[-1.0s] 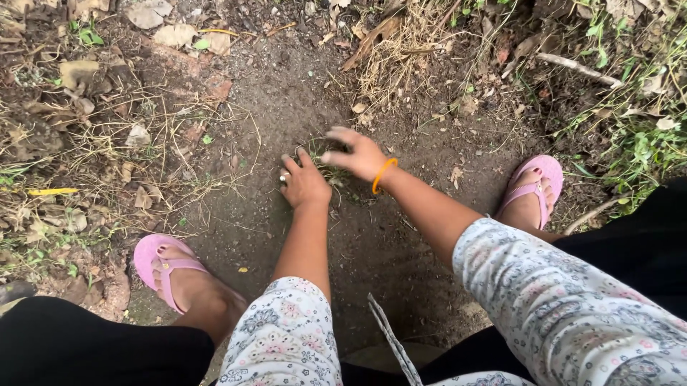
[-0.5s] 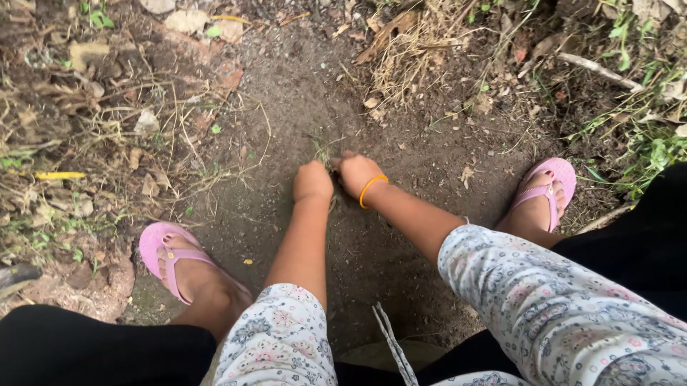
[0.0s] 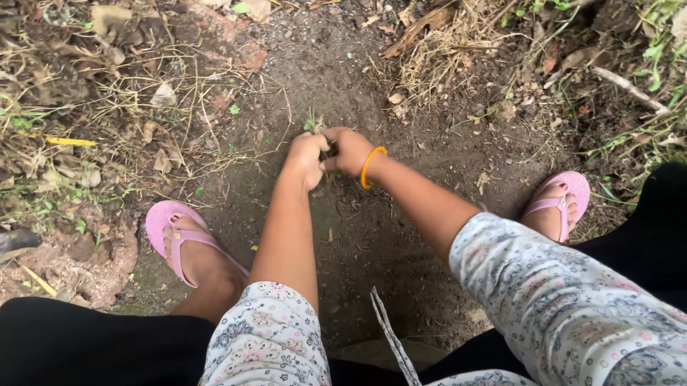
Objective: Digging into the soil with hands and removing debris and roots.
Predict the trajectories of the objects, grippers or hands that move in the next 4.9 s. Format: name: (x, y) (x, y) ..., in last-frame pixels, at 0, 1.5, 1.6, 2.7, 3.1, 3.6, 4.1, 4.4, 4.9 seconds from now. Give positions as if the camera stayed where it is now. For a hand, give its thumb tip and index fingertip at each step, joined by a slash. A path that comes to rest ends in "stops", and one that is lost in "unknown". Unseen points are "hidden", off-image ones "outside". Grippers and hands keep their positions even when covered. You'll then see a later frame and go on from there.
handful of soil and small twigs: hidden hidden hidden (325, 148) (325, 148) (321, 160) (337, 171) (332, 160) (38, 36)
left hand: (325, 145)/(325, 134) (333, 192)/(325, 165) (332, 192)/(334, 174) (331, 182)/(336, 183) (299, 166)/(279, 135) (321, 175)/(309, 131) (331, 175)/(333, 171) (320, 162)/(320, 154) (136, 103)/(80, 109)
right hand: (323, 169)/(316, 141) (340, 176)/(330, 155) (347, 180)/(337, 166) (349, 182)/(342, 186) (366, 154)/(353, 129) (325, 165)/(306, 124) (342, 174)/(337, 168) (332, 162)/(332, 154) (195, 47)/(185, 14)

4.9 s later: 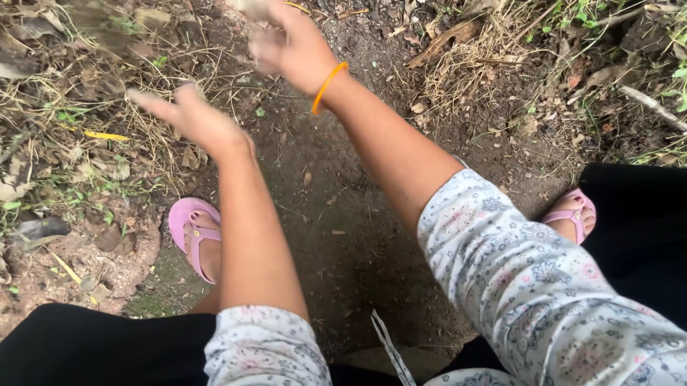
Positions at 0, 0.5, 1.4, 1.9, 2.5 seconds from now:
bunch of dry grass and roots: (456, 70) (456, 70) (456, 70) (473, 56) (458, 60)
left hand: (188, 98)/(134, 102) (361, 174)/(362, 171) (402, 122)/(396, 110) (431, 85)/(427, 61) (435, 82)/(437, 61)
right hand: (253, 44)/(245, 12) (376, 173)/(366, 166) (442, 121)/(429, 104) (484, 74)/(463, 40) (475, 81)/(464, 61)

